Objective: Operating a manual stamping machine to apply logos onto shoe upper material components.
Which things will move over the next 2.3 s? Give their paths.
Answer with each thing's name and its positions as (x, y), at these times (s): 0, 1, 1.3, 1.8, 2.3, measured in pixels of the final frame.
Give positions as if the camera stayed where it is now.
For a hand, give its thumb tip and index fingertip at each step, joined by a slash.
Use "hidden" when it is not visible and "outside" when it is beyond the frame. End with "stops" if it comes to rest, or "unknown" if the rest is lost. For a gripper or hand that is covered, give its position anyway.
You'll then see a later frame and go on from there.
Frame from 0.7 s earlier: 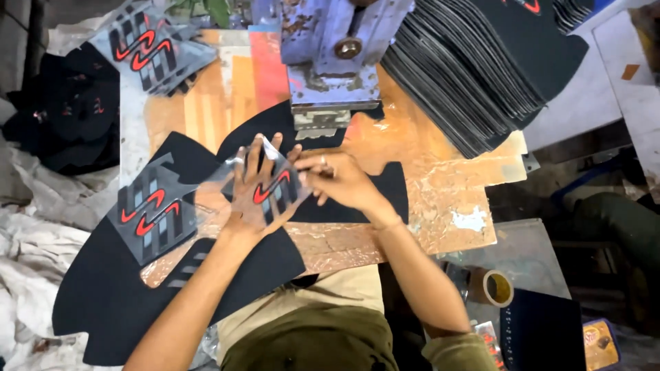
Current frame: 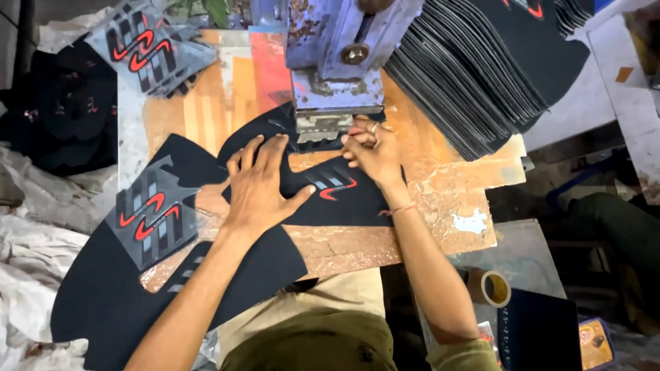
left hand: (311, 189)/(283, 139) (311, 187)/(287, 133) (310, 187)/(287, 131) (312, 189)/(289, 132) (271, 181)/(253, 139)
right hand: (344, 138)/(349, 123) (340, 141)/(344, 130) (341, 142)/(345, 129) (342, 142)/(345, 129) (354, 161)/(356, 148)

